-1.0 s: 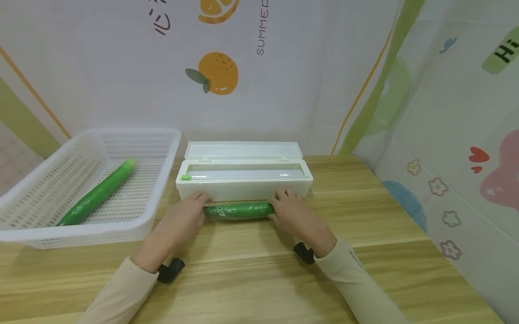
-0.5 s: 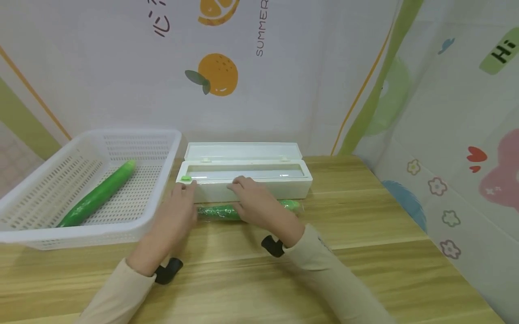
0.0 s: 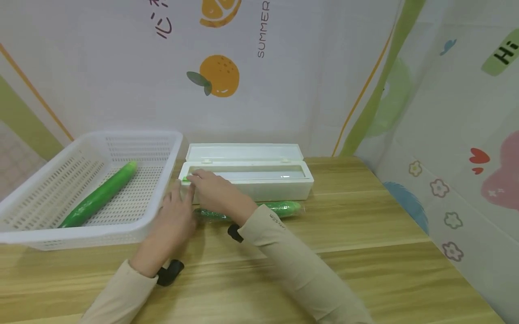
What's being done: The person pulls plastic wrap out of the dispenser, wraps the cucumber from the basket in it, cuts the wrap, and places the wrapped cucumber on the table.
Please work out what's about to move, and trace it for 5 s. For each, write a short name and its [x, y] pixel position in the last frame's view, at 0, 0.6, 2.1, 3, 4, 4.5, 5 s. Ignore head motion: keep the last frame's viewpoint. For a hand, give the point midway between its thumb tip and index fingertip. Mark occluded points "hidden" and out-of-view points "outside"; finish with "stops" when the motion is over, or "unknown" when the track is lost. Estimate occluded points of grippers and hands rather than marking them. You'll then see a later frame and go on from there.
small green cutter slider: [187, 179] hidden hidden hidden [235, 177] [245, 177] [247, 177]
right hand: [189, 184] [181, 187] [194, 190] [209, 183] [231, 182] [240, 181] [241, 178]

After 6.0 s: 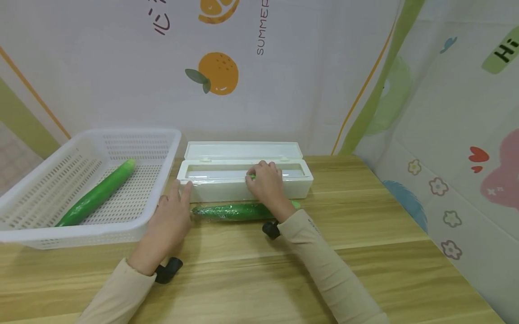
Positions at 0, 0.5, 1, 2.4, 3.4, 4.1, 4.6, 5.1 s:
small green cutter slider: [252, 176] [263, 175] [284, 175] [308, 174] stops
left hand: [185, 198] [185, 198] [184, 198] [182, 197] [199, 197] [218, 209] [218, 215] [218, 222]
right hand: [244, 176] [256, 176] [274, 176] [300, 175] [272, 210] [268, 206] [270, 215] [268, 220]

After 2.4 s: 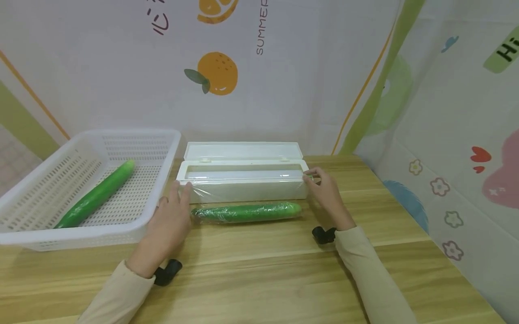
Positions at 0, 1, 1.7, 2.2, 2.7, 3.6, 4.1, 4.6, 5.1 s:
green cucumber: [247, 212] [245, 210] [246, 207] [246, 215] [246, 219] [246, 215] [247, 216] [249, 215] [256, 197]
left hand: [182, 198] [199, 198] [218, 210] [218, 216] [217, 223] [211, 215] [207, 213] [209, 213] [209, 184]
right hand: [300, 176] [272, 211] [268, 207] [270, 215] [268, 220] [273, 216] [273, 212] [275, 208] [289, 194]

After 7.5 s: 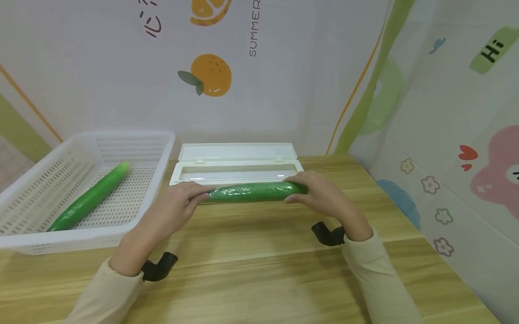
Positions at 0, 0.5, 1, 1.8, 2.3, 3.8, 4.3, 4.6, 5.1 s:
green cucumber: [254, 192] [272, 175] [316, 162] [330, 184] stops
left hand: [208, 193] [200, 188] [191, 195] [191, 197] [191, 193] [190, 179] [187, 176] stops
right hand: [281, 193] [299, 185] [327, 176] [337, 191] [332, 184] [286, 175] [286, 170] [286, 167] [286, 165]

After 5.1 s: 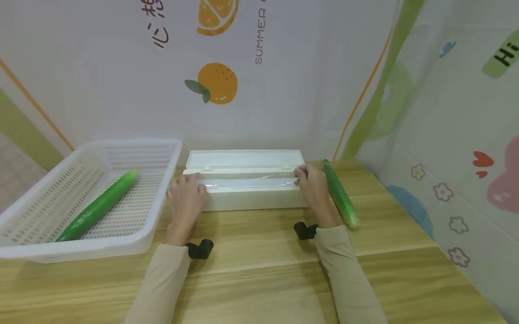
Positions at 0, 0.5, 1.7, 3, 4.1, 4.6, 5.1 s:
clear plastic wrap sheet: [248, 180] [249, 180] [247, 179] [249, 168] [244, 141] [244, 133] [238, 136]
left hand: [194, 179] [196, 179] [189, 172] [192, 155] [180, 103] [175, 84] [162, 88]
right hand: [292, 171] [294, 170] [293, 170] [294, 154] [300, 110] [305, 95] [302, 101]

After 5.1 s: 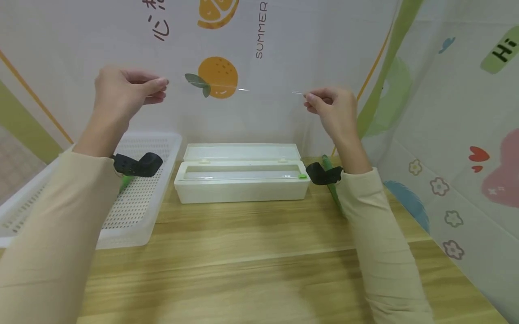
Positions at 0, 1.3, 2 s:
clear plastic wrap sheet: [239, 131] [236, 227] [240, 233]
left hand: [164, 81] [153, 270] [171, 292]
right hand: [303, 95] [298, 269] [299, 278]

